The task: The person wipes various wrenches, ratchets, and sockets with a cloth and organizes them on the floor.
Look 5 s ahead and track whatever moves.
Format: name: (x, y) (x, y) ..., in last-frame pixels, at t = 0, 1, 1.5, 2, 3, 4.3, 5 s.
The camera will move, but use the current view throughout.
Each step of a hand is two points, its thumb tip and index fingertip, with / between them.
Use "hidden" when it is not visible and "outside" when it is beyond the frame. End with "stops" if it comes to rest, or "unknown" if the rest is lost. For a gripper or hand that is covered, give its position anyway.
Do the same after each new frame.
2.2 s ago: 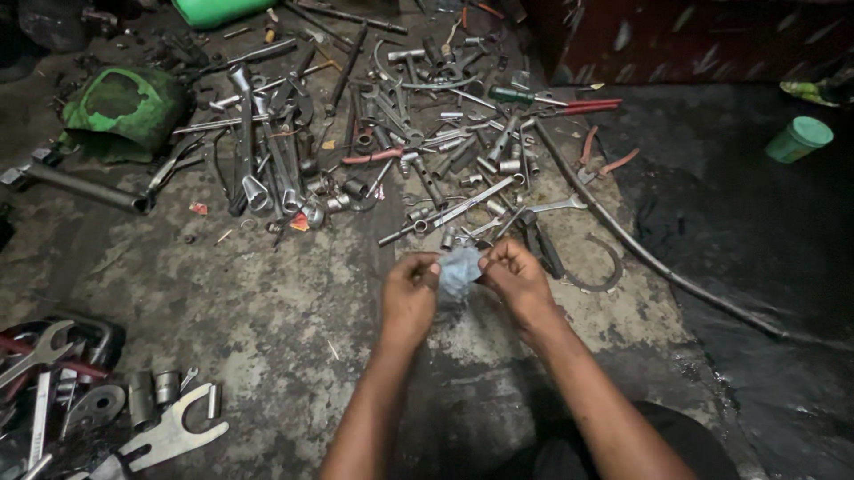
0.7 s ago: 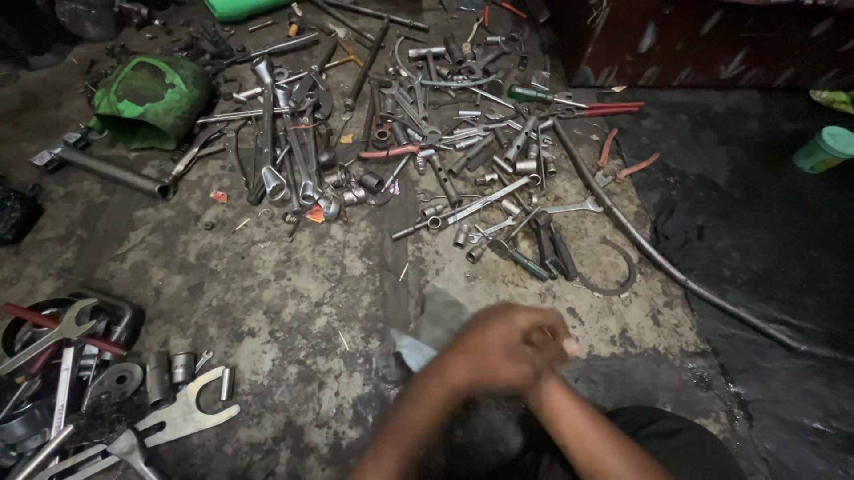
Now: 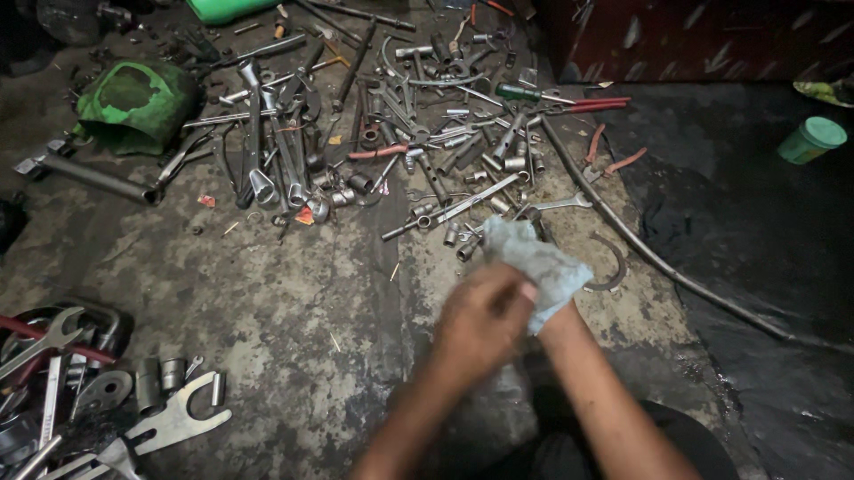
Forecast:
light blue cloth: (536, 267) (491, 232) (466, 270) (462, 307) (581, 250) (560, 252) (592, 242)
long double-ended ring wrench: (474, 199) (474, 199) (474, 199) (474, 199) hidden (545, 269) (523, 263)
left hand: (524, 299)/(523, 297) (517, 298)/(504, 264) (449, 254)/(454, 244) (550, 356)/(553, 321) (419, 248)/(418, 242) (484, 331)/(492, 334) (454, 311)/(458, 302)
right hand: (517, 246)/(501, 242) (522, 251)/(504, 232) (493, 274)/(472, 266) (516, 285)/(493, 273) (601, 215)/(567, 200) (572, 230)/(571, 226) (602, 220)/(601, 207)

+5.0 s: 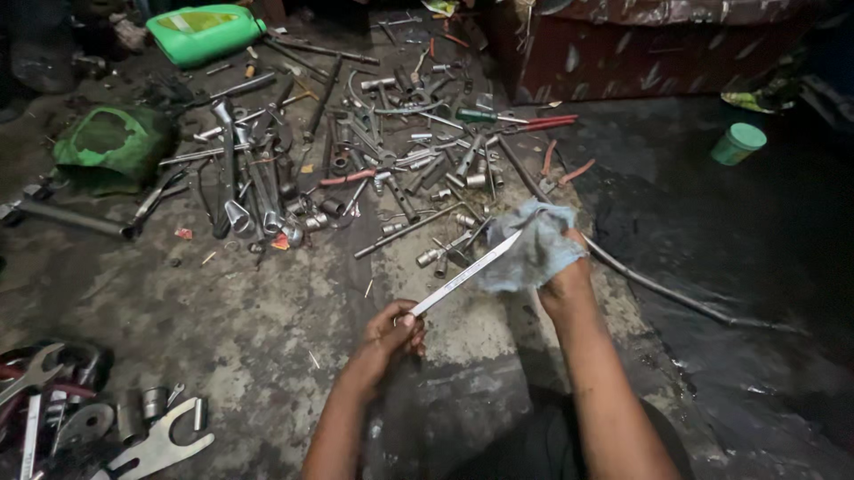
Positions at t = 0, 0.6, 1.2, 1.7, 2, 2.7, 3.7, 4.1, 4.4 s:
light blue cloth: (534, 248) (516, 254) (495, 270) (511, 267) (482, 271) (428, 301) (399, 330) (409, 336) (416, 336)
long double-ended ring wrench: (470, 271) (451, 270) (418, 276) (454, 286) (460, 287) (440, 246) (348, 293) (360, 301) (375, 307)
left hand: (415, 322)/(420, 314) (396, 313)/(396, 306) (341, 288)/(350, 299) (402, 310)/(410, 331) (442, 321)/(449, 348) (409, 310)/(398, 317) (341, 288)/(344, 284) (336, 283)/(358, 281) (359, 281)/(386, 300)
right hand: (540, 228)/(538, 216) (539, 225)/(513, 219) (505, 231)/(483, 229) (542, 227)/(508, 221) (497, 232)/(457, 230) (420, 297)/(410, 292) (404, 318)/(398, 312) (404, 322)/(403, 325) (411, 321)/(412, 330)

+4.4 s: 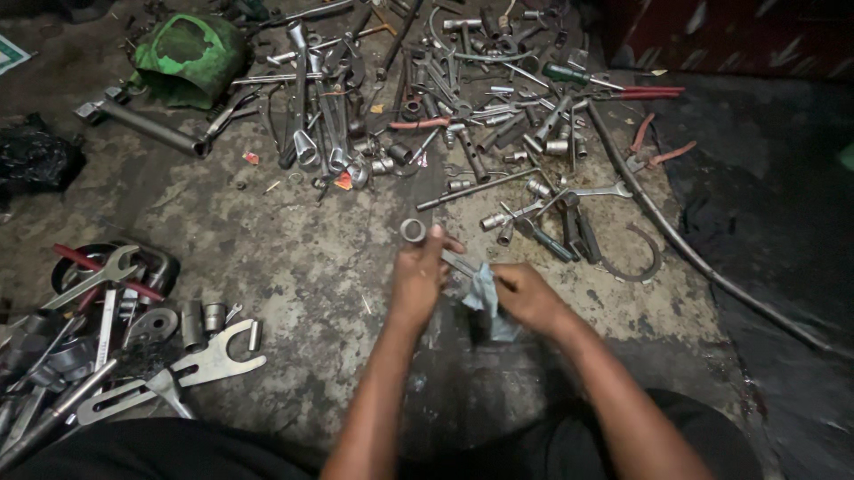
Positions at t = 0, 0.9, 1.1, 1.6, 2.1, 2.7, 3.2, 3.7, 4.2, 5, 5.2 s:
light blue cloth: (484, 299) (549, 239) (478, 272) (475, 263) (498, 313) (520, 268) (504, 265) (515, 284) (527, 336) (524, 258) (527, 263)
long double-ended ring wrench: (456, 261) (412, 247) (411, 250) (405, 251) (414, 254) (422, 247) (420, 243) (437, 249) (444, 268) (183, 263) hidden
left hand: (439, 231)/(462, 257) (335, 232)/(369, 243) (334, 231)/(366, 243) (336, 236)/(363, 246) (348, 236)/(374, 250) (344, 234)/(373, 246) (348, 234)/(373, 244) (382, 221)/(393, 233) (400, 218)/(402, 225) (128, 274)/(170, 259) (76, 284)/(83, 280)
right hand: (483, 282)/(480, 292) (561, 228)/(551, 231) (522, 242)/(509, 239) (506, 254)/(487, 235) (491, 257)/(491, 264) (555, 234)/(536, 233) (529, 237)/(523, 229) (518, 253)/(514, 248) (499, 287)/(497, 285) (553, 216)/(537, 211) (555, 218)/(538, 219)

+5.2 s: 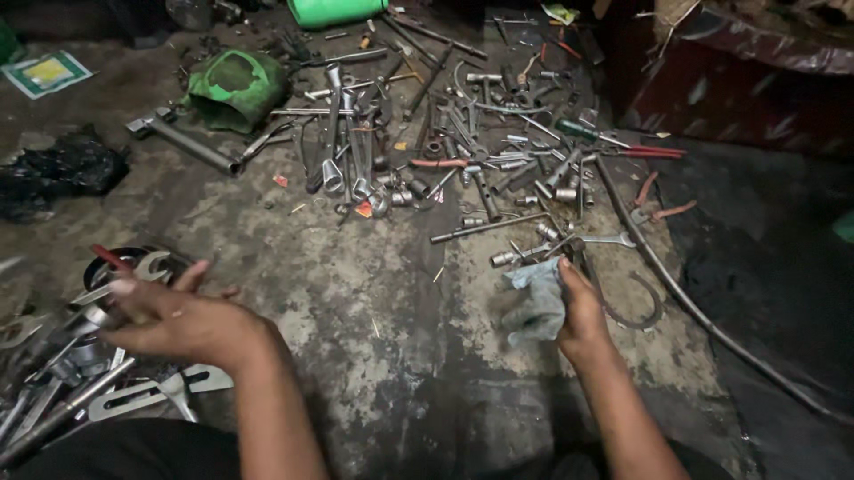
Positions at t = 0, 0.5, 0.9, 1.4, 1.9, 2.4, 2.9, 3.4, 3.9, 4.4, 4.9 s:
light blue cloth: (534, 300) (495, 316) (477, 295) (490, 309) (480, 310) (475, 313) (501, 299) (478, 295) (480, 297) (646, 250) (637, 265)
left hand: (131, 288)/(131, 286) (490, 305)/(478, 283) (464, 301)/(460, 284) (474, 304)/(466, 320) (466, 281)/(459, 285) (456, 288)/(434, 253) (484, 292)/(478, 281) (482, 286)/(477, 263) (522, 333)/(539, 299) (482, 266)/(485, 256) (491, 272)/(485, 263)
right hand: (562, 259)/(546, 260) (510, 280)/(496, 279) (487, 301)/(484, 297) (492, 291)/(493, 296) (504, 288)/(507, 289) (500, 290)/(501, 300) (511, 285)/(496, 278) (493, 296)/(493, 282) (504, 319)/(495, 316) (599, 276)/(590, 269) (651, 263)/(642, 257)

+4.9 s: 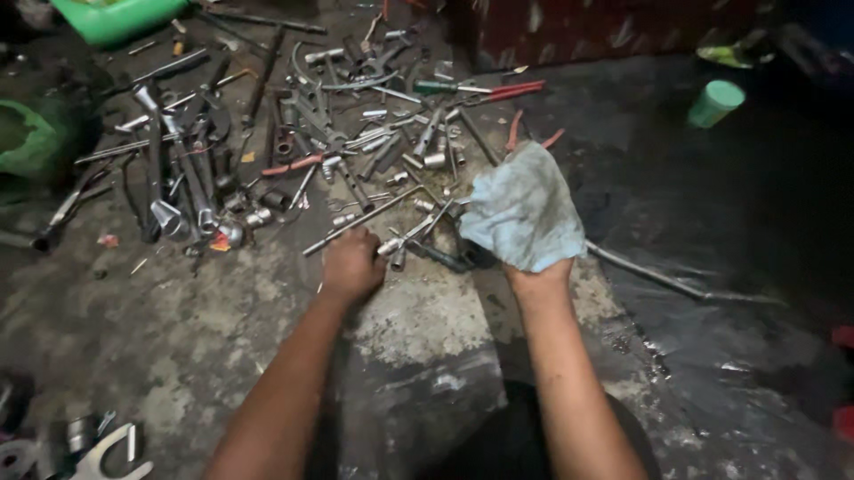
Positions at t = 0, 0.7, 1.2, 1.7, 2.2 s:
light blue cloth: (523, 209) (388, 310) (399, 289) (420, 273) (472, 240)
short chrome socket: (388, 247) (360, 296) hidden hidden hidden
left hand: (381, 258)/(374, 249) (356, 289)/(363, 312) (366, 267)/(372, 307) (353, 267)/(379, 296) (360, 266)/(385, 295)
right hand: (534, 205)/(526, 200) (376, 302)/(371, 301) (385, 289)/(378, 287) (422, 258)/(415, 249) (483, 224)/(472, 217)

